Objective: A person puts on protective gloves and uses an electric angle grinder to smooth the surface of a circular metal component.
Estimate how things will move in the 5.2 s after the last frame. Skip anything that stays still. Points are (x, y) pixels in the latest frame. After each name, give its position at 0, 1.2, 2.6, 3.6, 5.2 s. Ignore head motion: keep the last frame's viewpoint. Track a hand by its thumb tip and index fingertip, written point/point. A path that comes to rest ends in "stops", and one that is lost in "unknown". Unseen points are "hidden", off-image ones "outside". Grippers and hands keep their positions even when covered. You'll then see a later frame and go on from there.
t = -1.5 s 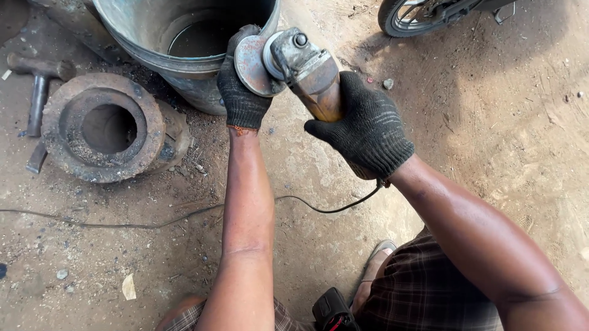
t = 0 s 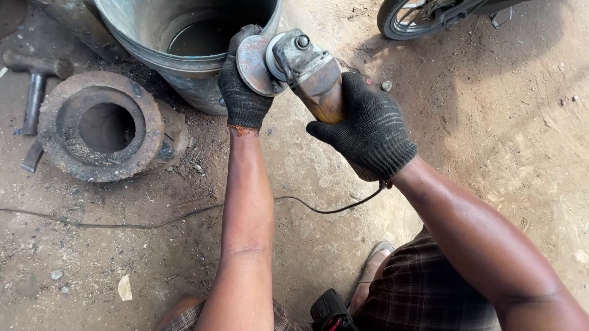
left hand: (241, 36)/(253, 30) (242, 42)/(254, 31) (242, 43)/(253, 29) (248, 51)/(256, 30) (269, 58)/(259, 29)
right hand: (310, 128)/(334, 93) (309, 126)/(334, 89) (309, 126)/(336, 89) (309, 123)/(338, 90) (312, 119)/(326, 82)

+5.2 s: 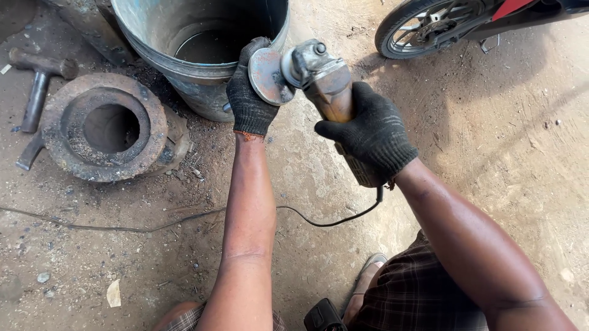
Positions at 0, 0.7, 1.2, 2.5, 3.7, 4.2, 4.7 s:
yellow and gray angle grinder: (331, 91) (338, 99) (341, 94) (340, 94) (340, 102) (337, 99) (335, 93)
left hand: (277, 69)/(270, 41) (262, 42)/(264, 58) (294, 77)/(267, 42) (294, 79)/(266, 42) (294, 77)/(265, 42) (293, 73)/(266, 43) (294, 83)/(266, 44)
right hand: (318, 128)/(332, 94) (319, 118)/(329, 104) (318, 114)/(332, 102) (315, 109)/(326, 103) (320, 119)/(332, 108) (316, 119)/(331, 105) (312, 114)/(332, 103)

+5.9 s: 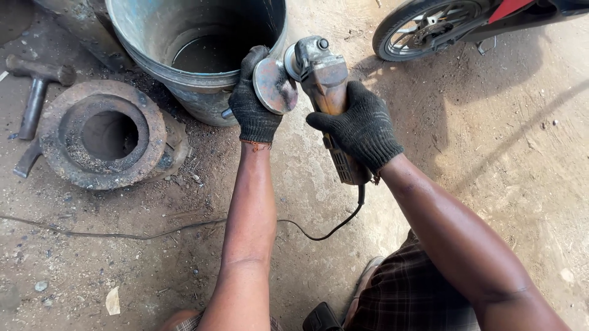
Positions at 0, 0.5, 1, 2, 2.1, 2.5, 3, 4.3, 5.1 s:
left hand: (289, 81)/(262, 49) (282, 67)/(273, 62) (278, 70)/(280, 54) (272, 76)/(267, 48) (282, 81)/(266, 47) (284, 81)/(265, 48) (269, 72)/(266, 46) (285, 79)/(270, 49) (285, 79)/(266, 49)
right hand: (306, 116)/(331, 104) (300, 113)/(331, 95) (303, 120)/(332, 101) (312, 137)/(336, 108) (312, 136)/(337, 109) (312, 134)/(339, 110) (315, 137)/(336, 105) (303, 123)/(327, 96) (304, 116)/(325, 99)

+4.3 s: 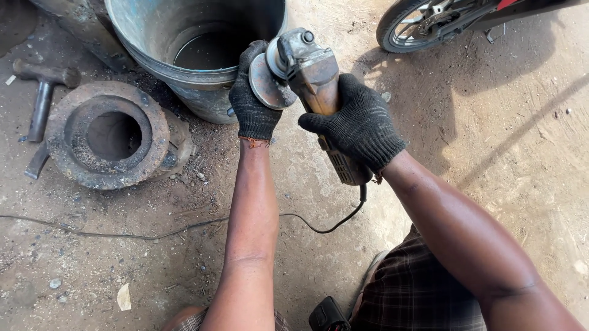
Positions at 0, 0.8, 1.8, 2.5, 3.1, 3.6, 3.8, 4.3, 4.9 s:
yellow and gray angle grinder: (318, 89) (323, 88) (318, 87) (317, 86) (322, 86) (316, 92) (336, 96) (320, 91) (314, 82)
left hand: (285, 77)/(269, 46) (284, 76)/(264, 47) (276, 68)/(266, 47) (278, 70)/(265, 47) (288, 76)/(265, 47) (280, 74)/(266, 48) (279, 78)/(261, 48) (289, 78)/(267, 48) (280, 72)/(265, 46)
right hand: (304, 120)/(327, 92) (304, 113)/(326, 96) (298, 111)/(323, 95) (296, 109)/(323, 93) (299, 108)/(324, 95) (297, 117)/(319, 103) (312, 113)/(327, 97) (303, 119)/(326, 101) (298, 112)/(321, 85)

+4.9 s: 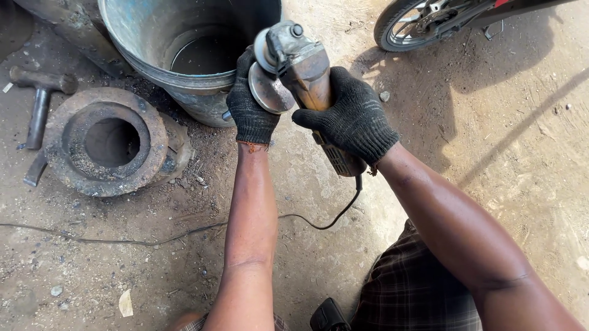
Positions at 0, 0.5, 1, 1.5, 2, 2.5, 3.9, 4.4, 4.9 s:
left hand: (276, 75)/(261, 50) (277, 72)/(265, 52) (279, 76)/(264, 54) (279, 81)/(261, 56) (272, 77)/(263, 54) (257, 69)/(262, 50) (281, 75)/(261, 51) (281, 78)/(265, 50) (277, 73)/(265, 48)
right hand: (296, 116)/(318, 88) (297, 114)/(322, 91) (294, 113)/(319, 85) (297, 119)/(315, 86) (297, 125)/(314, 84) (296, 122)/(317, 90) (302, 123)/(331, 98) (300, 126)/(323, 95) (300, 131)/(321, 96)

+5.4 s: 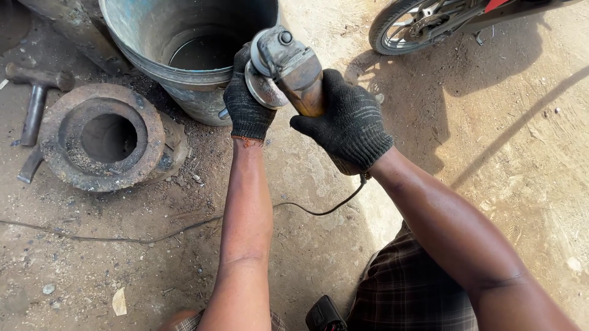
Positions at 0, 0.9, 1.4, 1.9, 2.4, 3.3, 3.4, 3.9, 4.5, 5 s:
yellow and gray angle grinder: (302, 84) (316, 94) (314, 89) (309, 90) (319, 95) (319, 97) (316, 96) (321, 92) (324, 103) (330, 124)
left hand: (271, 71)/(265, 47) (281, 78)/(262, 47) (277, 74)/(262, 47) (279, 78)/(265, 46) (281, 81)/(261, 44) (244, 53)/(254, 50) (244, 51)/(254, 55) (243, 55)/(254, 51) (263, 70)/(262, 46) (276, 72)/(262, 46)
right hand: (294, 124)/(316, 92) (304, 129)/(323, 99) (300, 123)/(326, 99) (299, 125)/(322, 97) (306, 130)/(333, 105) (299, 127)/(329, 97) (296, 127)/(325, 93) (305, 123)/(335, 97) (312, 137)/(329, 106) (321, 157)/(335, 116)

